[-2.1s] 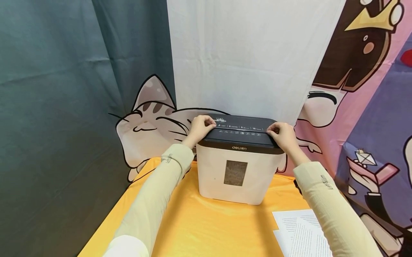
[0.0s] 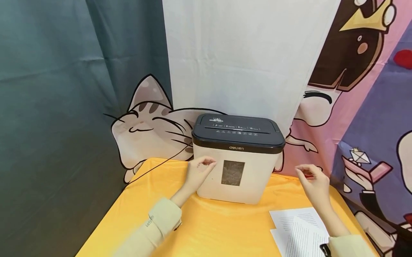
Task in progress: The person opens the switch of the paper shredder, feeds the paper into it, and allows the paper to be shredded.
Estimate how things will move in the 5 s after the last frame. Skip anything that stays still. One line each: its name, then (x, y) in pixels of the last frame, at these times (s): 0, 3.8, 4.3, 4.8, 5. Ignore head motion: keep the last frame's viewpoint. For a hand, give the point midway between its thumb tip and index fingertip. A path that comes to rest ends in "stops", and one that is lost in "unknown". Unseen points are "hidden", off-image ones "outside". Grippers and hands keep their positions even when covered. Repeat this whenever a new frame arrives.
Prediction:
printed paper sheet: (309, 240) hidden (310, 236) (295, 231) (289, 228)
left hand: (216, 163) (288, 255) (281, 244) (264, 220) (260, 216)

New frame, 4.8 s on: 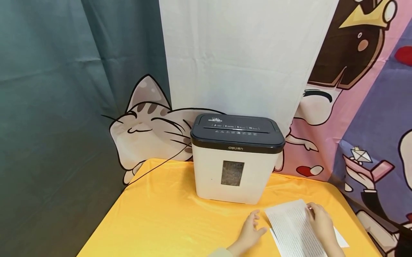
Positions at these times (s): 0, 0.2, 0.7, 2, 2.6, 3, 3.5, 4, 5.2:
printed paper sheet: (296, 231) (289, 229) (267, 231) (256, 234) (246, 230) (238, 224) (236, 219) (231, 217) (232, 220)
left hand: (264, 221) (261, 217) (256, 215) (243, 225) (230, 225) (224, 222) (219, 214) (213, 212) (213, 219)
right hand: (309, 211) (298, 209) (268, 212) (242, 219) (246, 217) (256, 214) (263, 208) (265, 210) (250, 221)

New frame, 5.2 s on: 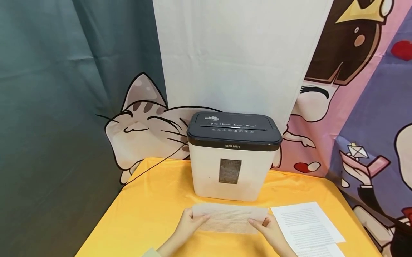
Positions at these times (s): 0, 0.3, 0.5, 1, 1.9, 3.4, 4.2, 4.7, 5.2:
printed paper sheet: (230, 218) (229, 220) (228, 219) (225, 217) (225, 204) (232, 173) (235, 154) (238, 136) (238, 125)
left hand: (210, 218) (209, 222) (200, 224) (195, 222) (201, 205) (202, 170) (205, 149) (204, 137) (200, 127)
right hand: (248, 219) (248, 219) (248, 219) (249, 217) (255, 206) (268, 179) (272, 159) (274, 141) (275, 130)

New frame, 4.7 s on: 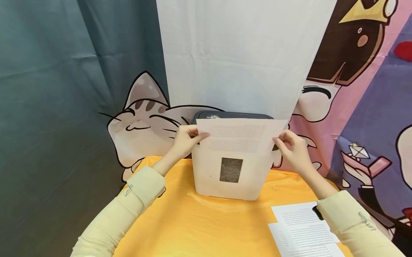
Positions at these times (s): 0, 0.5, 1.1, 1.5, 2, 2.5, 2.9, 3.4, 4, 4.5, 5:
printed paper sheet: (239, 136) (240, 125) (239, 113) (239, 111) (246, 108) (244, 107) (239, 110) (238, 111) (240, 111) (240, 112) (238, 114)
left hand: (206, 136) (202, 126) (209, 108) (210, 105) (216, 103) (215, 101) (211, 104) (211, 106) (212, 107) (209, 112) (210, 112)
right hand: (275, 141) (277, 129) (275, 118) (273, 114) (278, 113) (275, 114) (271, 116) (272, 117) (272, 119) (272, 118) (270, 115)

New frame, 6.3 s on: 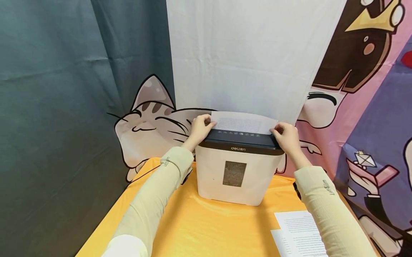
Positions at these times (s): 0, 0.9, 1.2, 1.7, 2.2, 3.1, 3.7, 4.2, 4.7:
left hand: (214, 122) (216, 122) (216, 122) (215, 122) (215, 122) (217, 132) (222, 155) (230, 176) (238, 194)
right hand: (273, 131) (270, 130) (272, 127) (271, 128) (271, 133) (278, 146) (291, 164) (301, 180) (310, 194)

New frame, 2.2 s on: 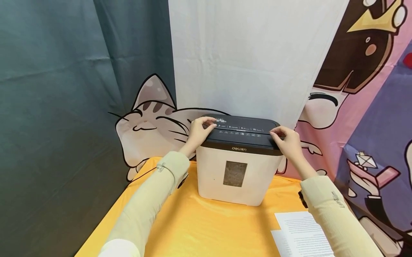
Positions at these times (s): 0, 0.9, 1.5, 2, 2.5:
left hand: (216, 122) (219, 132) (223, 154) (230, 176) (238, 194)
right hand: (272, 133) (279, 147) (292, 164) (302, 180) (311, 194)

